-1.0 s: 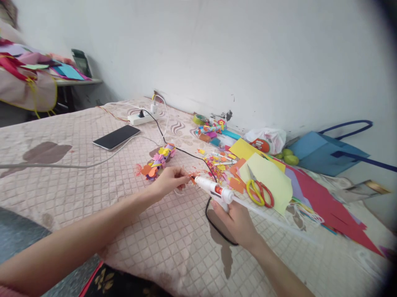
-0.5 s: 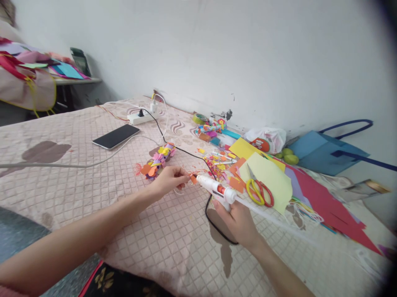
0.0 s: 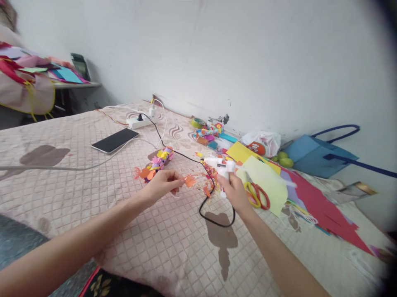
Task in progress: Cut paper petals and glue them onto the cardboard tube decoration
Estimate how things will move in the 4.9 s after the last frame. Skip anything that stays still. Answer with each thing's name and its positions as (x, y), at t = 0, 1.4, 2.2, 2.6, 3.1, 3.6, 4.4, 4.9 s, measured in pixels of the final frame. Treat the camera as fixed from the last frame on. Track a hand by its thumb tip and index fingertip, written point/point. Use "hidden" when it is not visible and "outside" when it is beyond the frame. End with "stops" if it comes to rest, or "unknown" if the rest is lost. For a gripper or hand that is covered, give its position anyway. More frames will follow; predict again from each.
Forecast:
white hot glue gun: (221, 167) (208, 156) stops
orange paper petal: (190, 181) (226, 195) (221, 193) (219, 196) (220, 196) (220, 193) (226, 208) (224, 207)
left hand: (186, 182)/(183, 184) (225, 195)/(220, 196) (220, 198)/(216, 200) (218, 200)/(216, 202) stops
right hand: (218, 176)/(219, 184) (229, 195)/(227, 189) (226, 198)/(225, 198) (223, 198)/(223, 198) (221, 196)/(221, 197) (227, 192)/(225, 189) (243, 189)/(239, 186) (238, 192)/(234, 194)

